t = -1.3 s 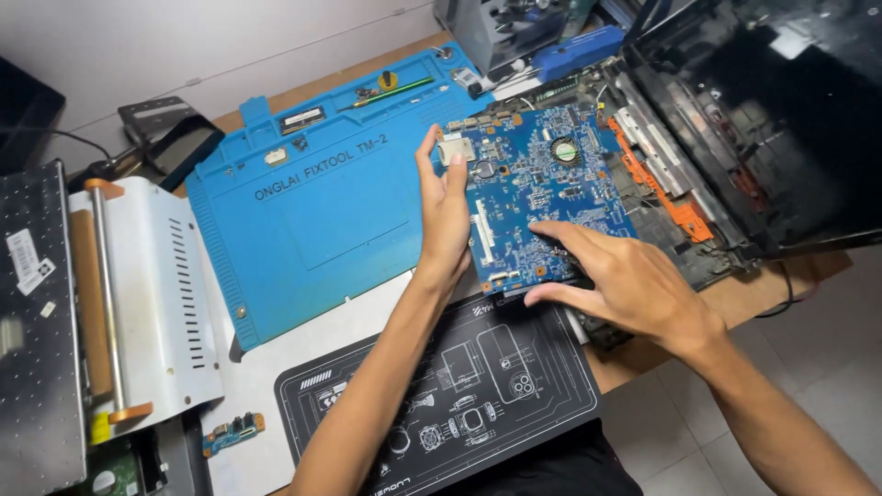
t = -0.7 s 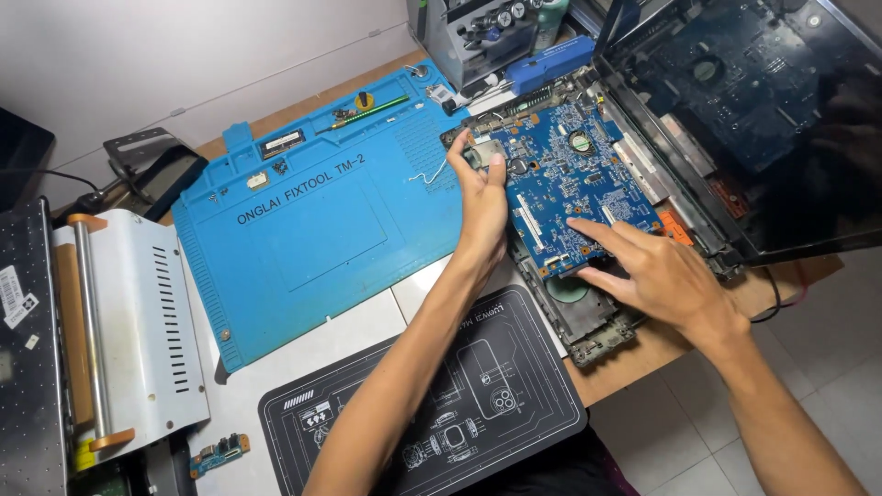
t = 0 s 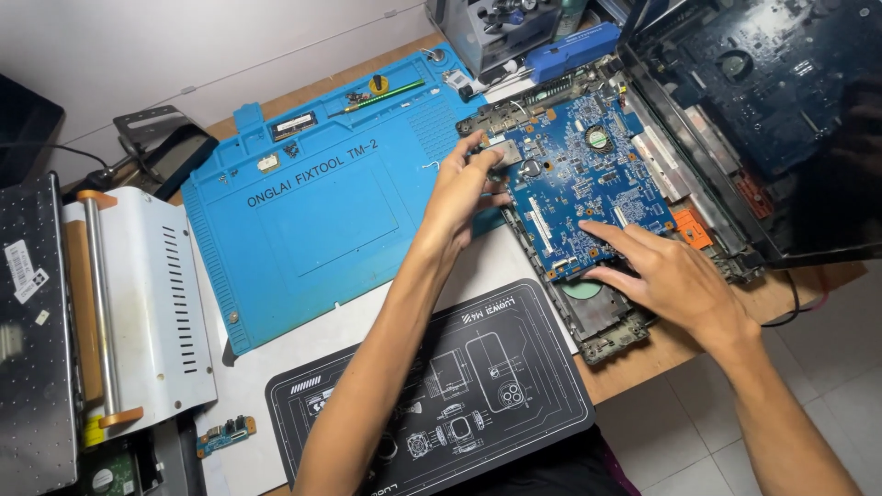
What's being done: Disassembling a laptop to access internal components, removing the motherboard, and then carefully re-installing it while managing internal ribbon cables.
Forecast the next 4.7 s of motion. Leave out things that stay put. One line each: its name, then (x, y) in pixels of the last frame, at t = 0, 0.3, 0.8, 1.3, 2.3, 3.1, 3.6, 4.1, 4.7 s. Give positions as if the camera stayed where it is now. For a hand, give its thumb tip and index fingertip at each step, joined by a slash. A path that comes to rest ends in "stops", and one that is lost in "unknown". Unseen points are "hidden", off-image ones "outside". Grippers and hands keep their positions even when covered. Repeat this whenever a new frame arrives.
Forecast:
hard drive with green circuit board: (110, 474) (110, 474) (110, 474) (110, 474) (130, 466) (148, 477) (135, 492) outside (188, 444)
black drive caddy with metal rails: hidden hidden (117, 482) (117, 482) (117, 482) (117, 482) (123, 479) (129, 485) (193, 403)
small black and metal part: hidden (618, 259) (486, 228) (248, 391) (235, 454) (228, 467) (211, 476) (197, 472) (239, 288)
left hand: (501, 149)/(483, 132) (495, 149)/(480, 126) (439, 174)/(451, 152) (194, 425)/(225, 385) (141, 453)/(75, 477) (166, 474)/(101, 473) (156, 484)/(88, 482) outside (203, 451)/(151, 417)
right hand: (588, 285)/(581, 223) (588, 284)/(579, 222) (480, 243)/(467, 221) (271, 395)/(274, 387) (228, 441)/(230, 442) (221, 466)/(200, 457) (217, 465)/(199, 464) (209, 475)/(193, 469) (233, 326)/(234, 328)

